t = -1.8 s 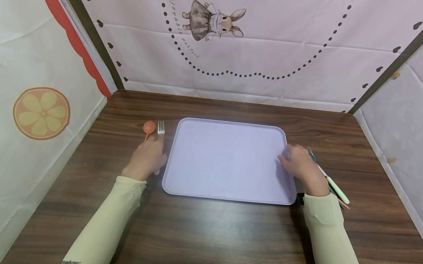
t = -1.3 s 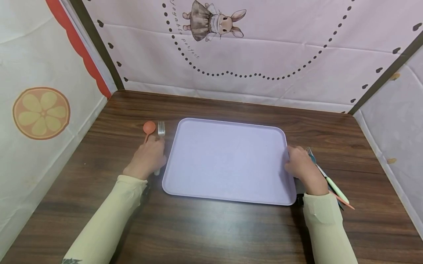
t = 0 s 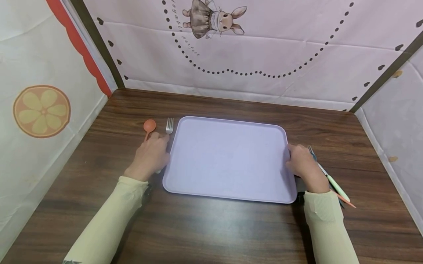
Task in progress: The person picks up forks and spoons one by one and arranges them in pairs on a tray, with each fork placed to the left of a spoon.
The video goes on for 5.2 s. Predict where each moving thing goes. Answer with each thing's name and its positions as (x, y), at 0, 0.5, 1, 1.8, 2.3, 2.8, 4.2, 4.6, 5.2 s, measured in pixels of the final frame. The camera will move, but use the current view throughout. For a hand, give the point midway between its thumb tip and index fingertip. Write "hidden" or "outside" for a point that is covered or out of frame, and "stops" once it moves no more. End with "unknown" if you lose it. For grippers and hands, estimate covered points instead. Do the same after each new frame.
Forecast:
fork with pale green handle: (165, 144) (168, 144) (170, 144) (178, 146) (182, 150) stops
left hand: (160, 144) (162, 144) (164, 144) (172, 147) (176, 149) (178, 152) (178, 148) (176, 145) (169, 144)

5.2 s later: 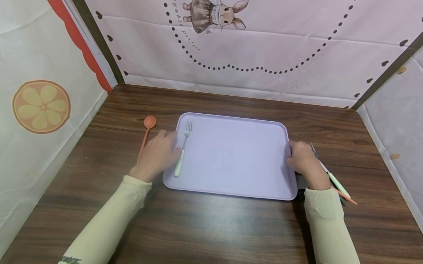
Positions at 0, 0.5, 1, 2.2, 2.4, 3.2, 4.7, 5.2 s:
orange spoon: (145, 139) (145, 139) (145, 139) (147, 134) (148, 134) (150, 134) (161, 134) (165, 133)
left hand: (169, 141) (165, 139) (160, 139) (149, 140) (146, 140) (144, 144) (155, 141) (158, 140)

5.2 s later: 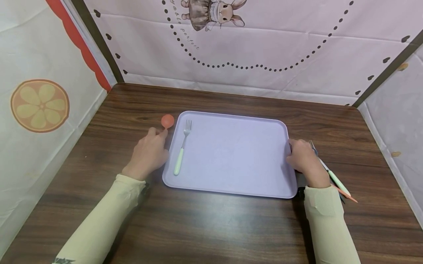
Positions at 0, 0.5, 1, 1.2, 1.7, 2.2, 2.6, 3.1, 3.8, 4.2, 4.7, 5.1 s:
orange spoon: (164, 132) (168, 133) (174, 134) (176, 134) (182, 137) (188, 138) (193, 141) (195, 145) (195, 149) stops
left hand: (157, 139) (163, 140) (167, 141) (168, 141) (175, 144) (179, 145) (184, 149) (187, 151) (188, 155) (188, 153) (182, 145) (178, 142)

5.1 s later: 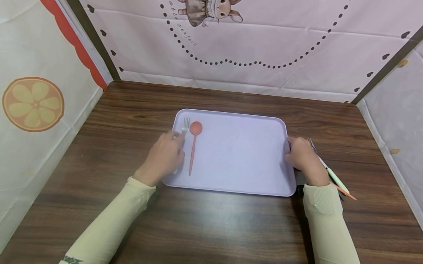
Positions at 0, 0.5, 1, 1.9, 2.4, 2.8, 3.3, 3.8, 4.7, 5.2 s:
orange spoon: (340, 189) (340, 189) (340, 189) (340, 189) (340, 189) (340, 189) (340, 189) (340, 189) (340, 189) (302, 166)
left hand: (176, 141) (170, 137) (165, 138) (161, 145) (163, 142) stops
right hand: (280, 151) (280, 151) (280, 151) (281, 151) (281, 150) (279, 150) (284, 141) (286, 143) (295, 152) (296, 157)

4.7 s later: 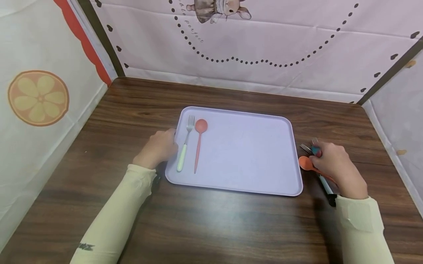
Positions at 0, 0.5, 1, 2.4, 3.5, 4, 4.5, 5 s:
fork with pale blue handle: (319, 174) (319, 172) (320, 171) (313, 144) (311, 157) (313, 158) (311, 154) (307, 149)
orange spoon: (324, 175) (311, 165) (312, 166) (322, 195) stops
right hand: (301, 152) (303, 156) (305, 158) (305, 134) (296, 151) (303, 165) (304, 162) (301, 157)

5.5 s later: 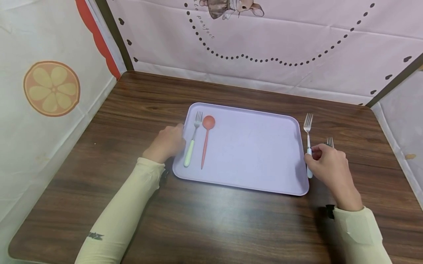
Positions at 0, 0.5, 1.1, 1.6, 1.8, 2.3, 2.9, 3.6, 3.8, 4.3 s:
fork with pale blue handle: (309, 145) (302, 144) (295, 144) (288, 145) (284, 146) (278, 146) (272, 146) (262, 148) (259, 149) (251, 150)
right hand: (300, 153) (293, 151) (286, 151) (279, 151) (276, 151) (270, 151) (262, 152) (253, 153) (250, 155) (242, 155)

